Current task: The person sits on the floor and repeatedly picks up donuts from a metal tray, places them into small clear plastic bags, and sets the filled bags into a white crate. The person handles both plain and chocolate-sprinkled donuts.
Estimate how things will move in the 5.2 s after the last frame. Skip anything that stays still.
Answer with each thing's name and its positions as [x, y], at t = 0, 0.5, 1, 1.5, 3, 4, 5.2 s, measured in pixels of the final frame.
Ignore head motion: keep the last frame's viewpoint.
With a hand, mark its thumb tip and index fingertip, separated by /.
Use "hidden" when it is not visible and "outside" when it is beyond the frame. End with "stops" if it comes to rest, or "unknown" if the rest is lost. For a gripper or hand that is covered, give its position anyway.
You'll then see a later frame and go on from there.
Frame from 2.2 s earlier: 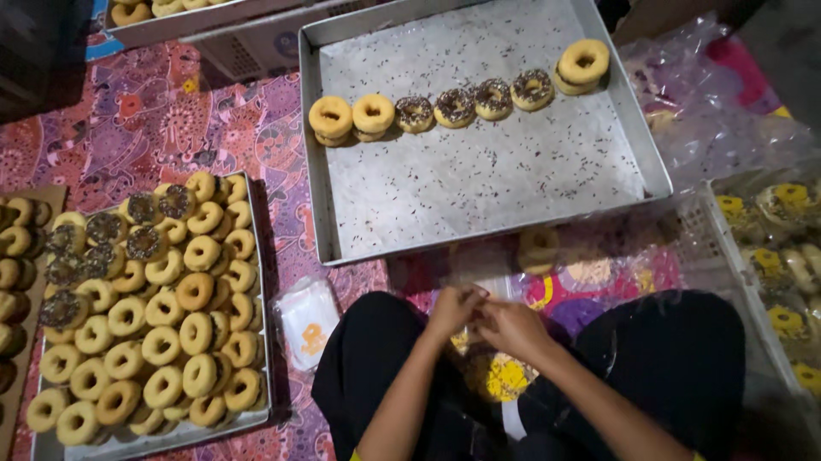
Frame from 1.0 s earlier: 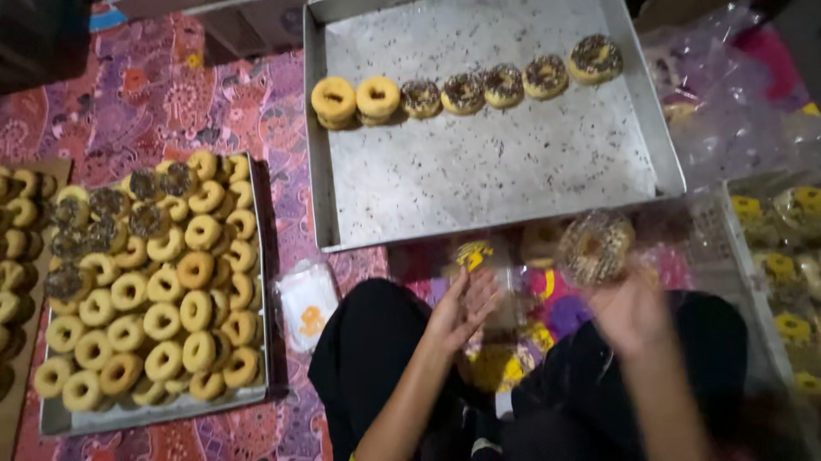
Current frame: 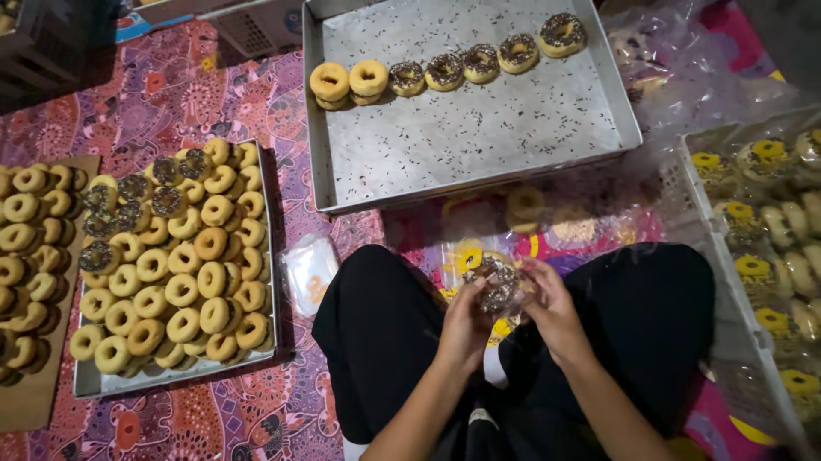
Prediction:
chocolate-sprinkled donut: [494, 286] [489, 264] [510, 304] [509, 358] hidden hidden hidden
clear plastic bag with yellow label: [485, 275] [492, 264] [508, 300] [512, 352] hidden hidden hidden
left hand: [481, 283]/[493, 272] [494, 284]/[501, 278] [497, 295]/[486, 267] [505, 349]/[514, 348] [450, 258]/[447, 231] [451, 231]/[458, 233] [448, 229]/[467, 235]
right hand: [517, 291]/[521, 262] [516, 293]/[540, 259] [516, 274]/[511, 272] [555, 323]/[547, 289] [510, 217]/[518, 220] [502, 247]/[501, 240] [461, 291]/[456, 269]

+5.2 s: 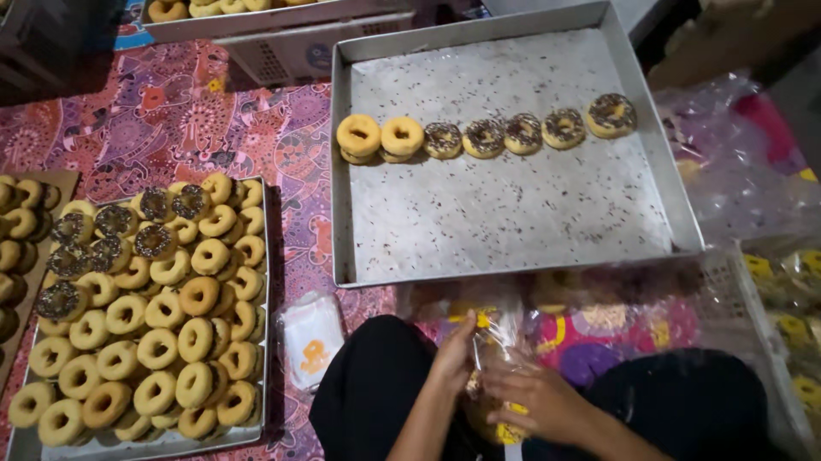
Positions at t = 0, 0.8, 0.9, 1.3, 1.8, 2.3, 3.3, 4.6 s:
chocolate-sprinkled donut: [484, 138] [541, 223] [579, 274] [565, 394] [520, 380] [503, 380] hidden [550, 292]
clear plastic bag with yellow label: [495, 341] [465, 316] [477, 320] [514, 366] [511, 392] [500, 379] hidden [560, 292]
left hand: [473, 317]/[492, 323] [450, 292]/[474, 292] [455, 295]/[483, 292] [489, 344]/[522, 338] [516, 384]/[516, 371] [499, 380]/[508, 371] outside [540, 282]/[528, 285]
right hand: [496, 408]/[492, 382] [531, 247]/[585, 168] [564, 305]/[634, 235] [563, 428]/[653, 385] [546, 425]/[591, 382] [532, 388]/[519, 373] outside/[563, 436] [561, 285]/[578, 277]

